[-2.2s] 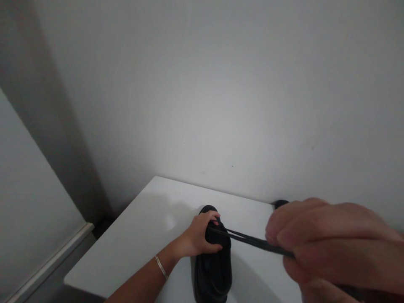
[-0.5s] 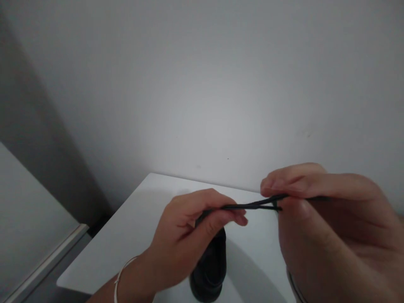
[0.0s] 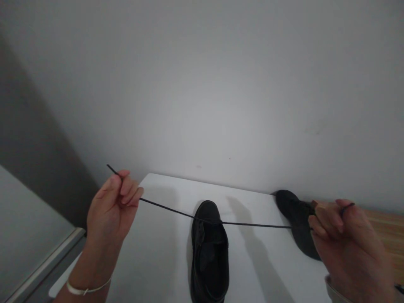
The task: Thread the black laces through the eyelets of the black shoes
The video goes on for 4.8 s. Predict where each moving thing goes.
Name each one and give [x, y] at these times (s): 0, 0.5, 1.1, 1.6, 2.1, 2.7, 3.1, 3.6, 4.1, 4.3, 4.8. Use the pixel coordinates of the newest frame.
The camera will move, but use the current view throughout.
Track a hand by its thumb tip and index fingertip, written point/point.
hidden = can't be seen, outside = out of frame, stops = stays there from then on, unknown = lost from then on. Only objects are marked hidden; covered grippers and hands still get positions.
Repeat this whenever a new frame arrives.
left hand: [122, 174]/[128, 174] [126, 193]/[130, 193] [195, 222]/[196, 225] [196, 226]/[201, 229] [199, 225]/[199, 227] [194, 226]/[203, 226] [195, 227]/[202, 227] stops

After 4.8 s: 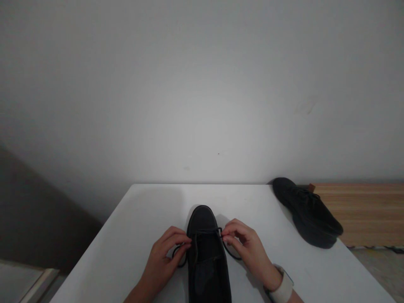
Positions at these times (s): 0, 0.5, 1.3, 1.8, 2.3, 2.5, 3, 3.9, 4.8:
black leather shoe: [208, 256] [208, 256] [208, 256] [208, 256] [208, 256] [208, 256] [208, 256] [208, 256] [209, 265]
left hand: [188, 243]/[192, 245] [188, 243]/[192, 246] [188, 243]/[192, 245] [188, 243]/[192, 245] [188, 243]/[192, 245] [188, 243]/[192, 245] [187, 242]/[191, 244] [187, 244]/[193, 246] [201, 237]/[205, 236]
right hand: [223, 235]/[222, 238] [223, 233]/[220, 233] [222, 234]/[221, 233] [220, 234]/[220, 236] [222, 236]/[220, 237] [222, 234]/[223, 236] [225, 237]/[219, 239] [222, 234]/[220, 239] [216, 234]/[209, 238]

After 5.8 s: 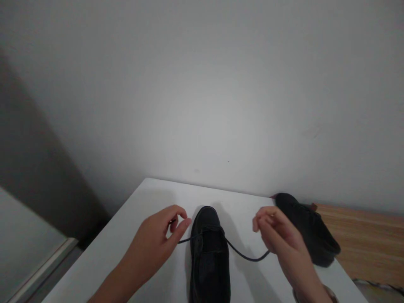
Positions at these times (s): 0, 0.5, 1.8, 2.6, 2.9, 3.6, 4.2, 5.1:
black shoelace: [210, 236] [211, 234] [211, 233] [222, 247] [223, 238] [211, 233] stops
left hand: [189, 222]/[187, 224] [201, 242]/[200, 253] [197, 234]/[195, 250] [224, 255]/[226, 272] [210, 236]/[221, 246] [163, 209]/[163, 210] [184, 225]/[184, 226] [197, 241]/[199, 242]
right hand: [260, 219]/[257, 219] [229, 241]/[234, 258] [234, 243]/[236, 262] [223, 239]/[214, 234] [226, 229]/[221, 234] [278, 217]/[272, 223] [244, 230]/[238, 228] [231, 238]/[230, 241]

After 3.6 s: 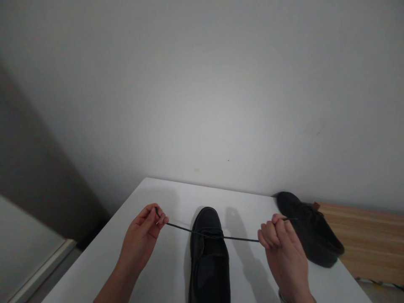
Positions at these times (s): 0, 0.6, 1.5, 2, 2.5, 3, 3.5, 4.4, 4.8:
left hand: [160, 211]/[160, 211] [182, 226]/[182, 227] [196, 242]/[198, 243] [193, 241]/[200, 241] [196, 243]/[198, 245] [196, 243]/[203, 244] [202, 249]/[209, 248] [187, 224]/[187, 229] [201, 254]/[194, 271]
right hand: [280, 218]/[273, 223] [244, 231]/[238, 228] [230, 238]/[230, 241] [228, 241]/[228, 243] [230, 242]/[227, 247] [230, 243]/[226, 243] [227, 250]/[215, 246] [256, 235]/[253, 239] [230, 259]/[236, 277]

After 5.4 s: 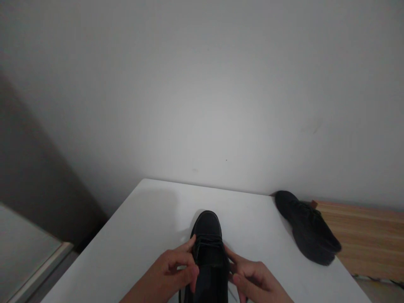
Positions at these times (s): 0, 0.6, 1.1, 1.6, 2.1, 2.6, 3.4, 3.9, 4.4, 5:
black shoelace: [208, 241] [208, 238] [208, 233] [208, 235] [215, 235] [207, 234] stops
left hand: [204, 267]/[195, 292] [197, 265]/[192, 290] [194, 250]/[194, 273] [224, 294]/outside [203, 236]/[211, 236] [180, 218]/[180, 225] [191, 243]/[190, 247] [187, 243]/[189, 248] [190, 244]/[193, 248] [194, 244]/[197, 248]
right hand: [233, 274]/outside [237, 272]/[242, 300] [236, 252]/[233, 271] [223, 258]/[219, 272] [227, 232]/[219, 236] [244, 225]/[235, 224] [233, 238]/[227, 241] [229, 243]/[229, 249] [229, 243]/[226, 247] [225, 244]/[222, 244]

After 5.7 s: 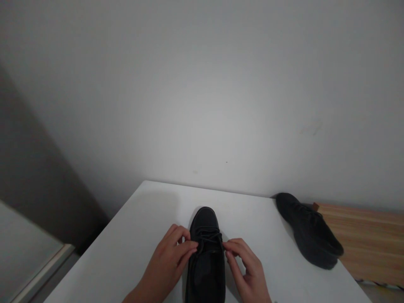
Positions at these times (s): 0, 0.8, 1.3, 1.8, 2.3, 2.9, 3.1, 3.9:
black shoelace: [208, 237] [206, 239] [203, 236] [207, 236] [209, 245] [207, 230] [208, 230] [214, 231]
left hand: [193, 245]/[199, 249] [192, 250]/[200, 252] [194, 251]/[201, 253] [199, 256]/[207, 243] [199, 247]/[204, 255] [212, 237]/[215, 240] [211, 226]/[211, 226] [218, 235]/[222, 240]
right hand: [228, 253]/[221, 246] [218, 249]/[212, 254] [210, 248]/[202, 252] [216, 244]/[209, 249] [234, 238]/[233, 247] [219, 224]/[214, 227] [218, 216]/[214, 219] [226, 216]/[218, 215]

